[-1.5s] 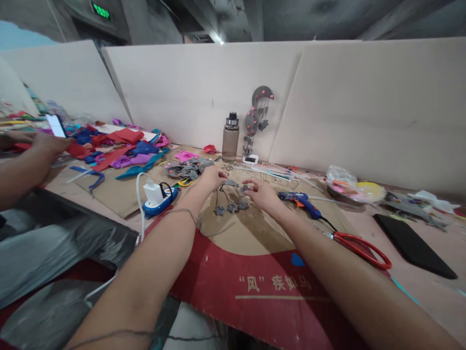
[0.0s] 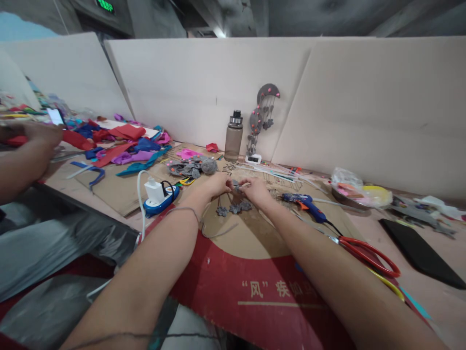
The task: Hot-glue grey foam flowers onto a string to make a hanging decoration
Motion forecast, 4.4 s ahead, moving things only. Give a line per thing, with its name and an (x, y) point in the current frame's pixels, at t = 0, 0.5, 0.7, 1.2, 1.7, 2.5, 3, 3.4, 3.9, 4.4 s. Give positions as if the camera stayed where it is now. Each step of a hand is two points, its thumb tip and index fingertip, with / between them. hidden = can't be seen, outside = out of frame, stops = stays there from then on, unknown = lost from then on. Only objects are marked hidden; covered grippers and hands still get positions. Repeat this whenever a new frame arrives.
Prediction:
right hand: (240, 190)/(238, 187) (240, 190)/(238, 190) (239, 191)/(237, 192) (239, 191)/(237, 193) (239, 202)/(240, 201) (243, 206)/(243, 198) (248, 210)/(242, 207) stops

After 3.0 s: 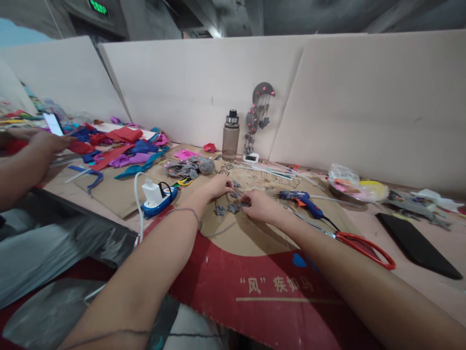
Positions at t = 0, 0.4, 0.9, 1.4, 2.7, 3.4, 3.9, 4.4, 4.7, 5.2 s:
blue hot glue gun: (301, 199) (301, 199) (301, 199) (301, 199) (301, 199) (301, 199) (301, 198) (302, 194) (309, 175) (287, 178)
right hand: (246, 209)/(241, 205) (246, 208)/(241, 204) (243, 208)/(242, 204) (243, 208)/(242, 204) (238, 195)/(237, 194) (271, 185)/(266, 184) (298, 204)/(308, 207) (303, 206)/(304, 206) (306, 190)/(305, 186) (282, 187)/(286, 189)

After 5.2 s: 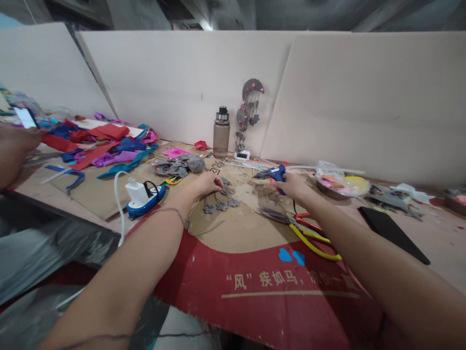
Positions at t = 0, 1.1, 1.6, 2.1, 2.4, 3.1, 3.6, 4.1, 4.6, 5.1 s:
blue hot glue gun: (275, 175) (271, 187) (271, 187) (269, 170) (254, 183) stops
bunch of red- and yellow-handled scissors: (303, 228) (336, 209) (339, 221) stops
right hand: (271, 184)/(276, 186) (342, 218)/(337, 203) (292, 192)/(292, 201) (265, 184)/(266, 182) (256, 198)/(253, 192) (253, 196)/(251, 187) (251, 194)/(251, 189) stops

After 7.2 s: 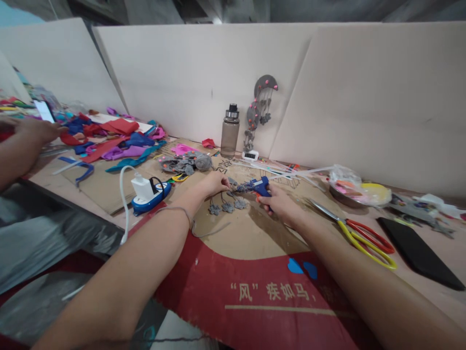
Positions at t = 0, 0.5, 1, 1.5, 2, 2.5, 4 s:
left hand: (227, 190)/(228, 190) (226, 190)/(228, 190) (227, 190)/(229, 190) (227, 190)/(228, 190) (226, 190)/(229, 189) (226, 190)/(228, 190) (228, 173)/(228, 176)

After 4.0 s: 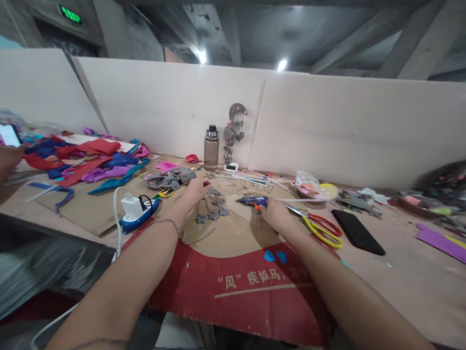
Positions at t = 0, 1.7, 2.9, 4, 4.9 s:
blue foam heart: (281, 257) (281, 257) (281, 226) (252, 191) (238, 174)
left hand: (212, 186)/(211, 188) (253, 191)/(245, 204) (269, 202)/(263, 209) (254, 191)/(249, 194) (238, 173)/(234, 173)

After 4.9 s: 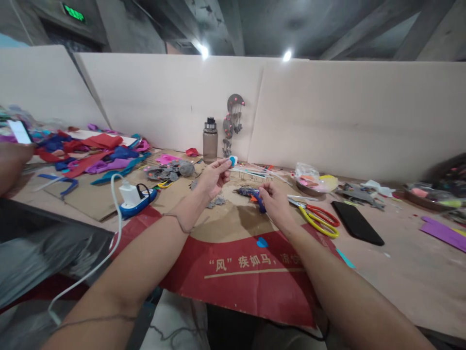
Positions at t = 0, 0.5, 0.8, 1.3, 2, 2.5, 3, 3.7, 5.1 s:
blue foam heart: (232, 161) (216, 153) (212, 154) (234, 173) (209, 157) (257, 159) (251, 170) (247, 169) (248, 173)
short piece of grey string: (208, 224) (208, 224) (203, 217) (243, 171) (250, 193) (252, 195) (248, 200) stops
left hand: (232, 160)/(228, 161) (217, 151)/(215, 153) (213, 151)/(212, 155) (236, 175)/(233, 175) (215, 143)/(216, 159) (256, 160)/(253, 162) (252, 169)/(250, 171) (249, 170)/(246, 170) (249, 178)/(251, 177)
right hand: (260, 187)/(260, 191) (211, 218)/(206, 217) (213, 213)/(212, 215) (265, 160)/(269, 165) (265, 165)/(258, 160) (261, 167)/(261, 160) (249, 173)/(252, 167) (250, 172)/(248, 177) (252, 177)/(249, 180)

